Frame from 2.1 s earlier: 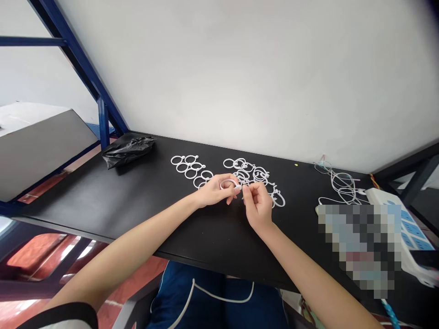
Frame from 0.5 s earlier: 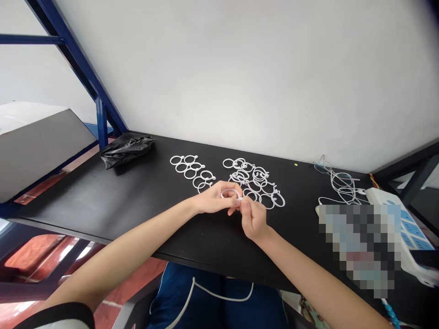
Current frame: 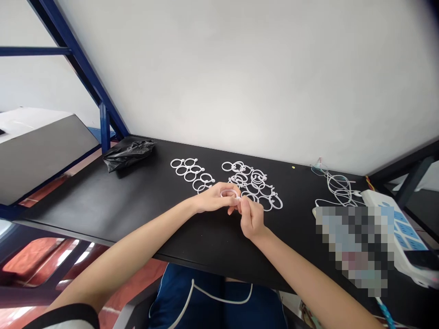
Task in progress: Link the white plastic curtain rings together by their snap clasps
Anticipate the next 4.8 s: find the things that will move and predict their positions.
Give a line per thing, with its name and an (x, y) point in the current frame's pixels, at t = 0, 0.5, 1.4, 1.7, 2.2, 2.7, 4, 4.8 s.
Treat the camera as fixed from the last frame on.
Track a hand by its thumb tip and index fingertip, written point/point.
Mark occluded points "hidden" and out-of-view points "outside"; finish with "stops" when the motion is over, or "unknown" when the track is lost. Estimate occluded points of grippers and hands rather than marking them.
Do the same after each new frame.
white plastic curtain ring: (229, 194) (202, 165) (209, 169) (208, 168) (207, 167) stops
white plastic curtain ring: (227, 166) (227, 166) (227, 166) (229, 168) (228, 166) (231, 183) (237, 185) (232, 179)
left hand: (244, 203)/(238, 203) (210, 169)/(207, 164) (218, 169)/(218, 168) (229, 176)/(231, 169) (231, 167)/(229, 167) (237, 189)/(233, 185) (240, 199)/(240, 183) (236, 189)/(233, 177)
right hand: (243, 202)/(235, 216) (243, 201)/(232, 205) (221, 216)/(220, 221) (223, 213)/(225, 218) (231, 204)/(232, 213) (237, 193)/(242, 181) (245, 191)/(243, 188) (240, 190)/(241, 187)

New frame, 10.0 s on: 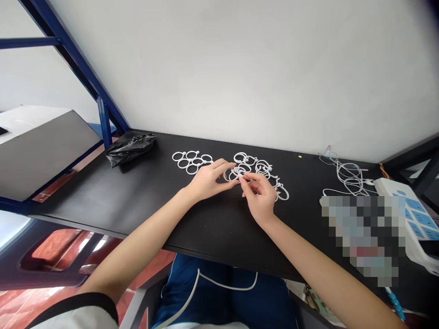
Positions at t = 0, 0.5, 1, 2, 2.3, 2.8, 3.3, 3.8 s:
white plastic curtain ring: (231, 174) (211, 164) (211, 164) hidden hidden hidden hidden hidden
left hand: (237, 181)/(237, 167) (216, 166)/(217, 156) (231, 184)/(235, 178) (232, 162)/(234, 174) (228, 160)/(230, 171) (230, 161)/(233, 173) (227, 156)/(232, 172) (227, 157)/(234, 170)

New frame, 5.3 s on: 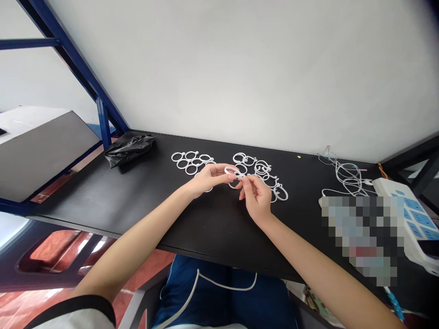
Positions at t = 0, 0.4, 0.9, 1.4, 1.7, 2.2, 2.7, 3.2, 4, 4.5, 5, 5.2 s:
white plastic curtain ring: (232, 171) (232, 171) (232, 171) (231, 172) (230, 172) (231, 174) (230, 176) (229, 177) stops
left hand: (236, 176)/(239, 172) (236, 176)/(239, 172) (236, 178)/(238, 172) (237, 180)/(237, 172) (236, 181)/(238, 171) (237, 183)/(238, 172) (241, 184)/(241, 180) (237, 174)/(234, 183) (235, 172)/(229, 184) (234, 174)/(228, 185) stops
right hand: (244, 179)/(239, 184) (244, 179)/(240, 184) (244, 180)/(241, 183) (244, 180)/(240, 184) (244, 180)/(240, 183) (244, 180)/(241, 181) (242, 181)/(240, 183) (241, 182)/(238, 186) (242, 183)/(238, 193) stops

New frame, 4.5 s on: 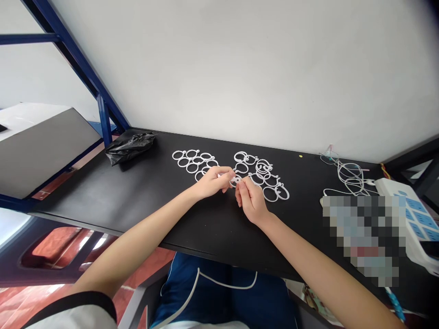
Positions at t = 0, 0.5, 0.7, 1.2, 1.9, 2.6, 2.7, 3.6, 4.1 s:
white plastic curtain ring: (228, 177) (227, 177) (227, 177) (215, 165) (213, 169) hidden hidden hidden hidden
left hand: (236, 173)/(229, 184) (235, 174)/(229, 185) (235, 174)/(228, 186) (221, 156)/(219, 171) (219, 156)/(216, 157) (230, 167)/(229, 167) (231, 169)/(231, 169) (232, 175)/(231, 172) (232, 175)/(229, 172)
right hand: (240, 183)/(238, 193) (240, 184)/(238, 195) (240, 184)/(238, 195) (250, 179)/(244, 190) (231, 187)/(231, 187) (237, 184)/(232, 184) (236, 183)/(234, 181) (239, 182)/(238, 179) (239, 182)/(237, 180)

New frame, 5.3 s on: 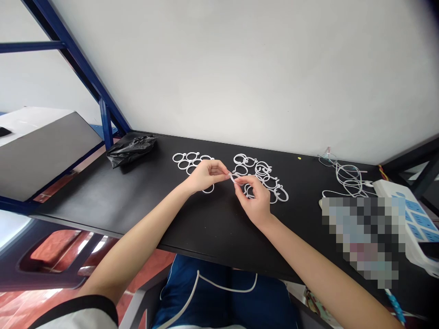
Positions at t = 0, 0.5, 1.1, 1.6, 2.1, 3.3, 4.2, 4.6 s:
white plastic curtain ring: (237, 179) (238, 181) (238, 181) (236, 183) (235, 183) (234, 181) (224, 177) (227, 177)
left hand: (232, 178)/(227, 175) (234, 181)/(229, 173) (236, 181)/(230, 177) (237, 187)/(233, 181) (236, 185)/(235, 180) (239, 188)/(242, 175) (239, 190)/(233, 179) (239, 181)/(238, 175)

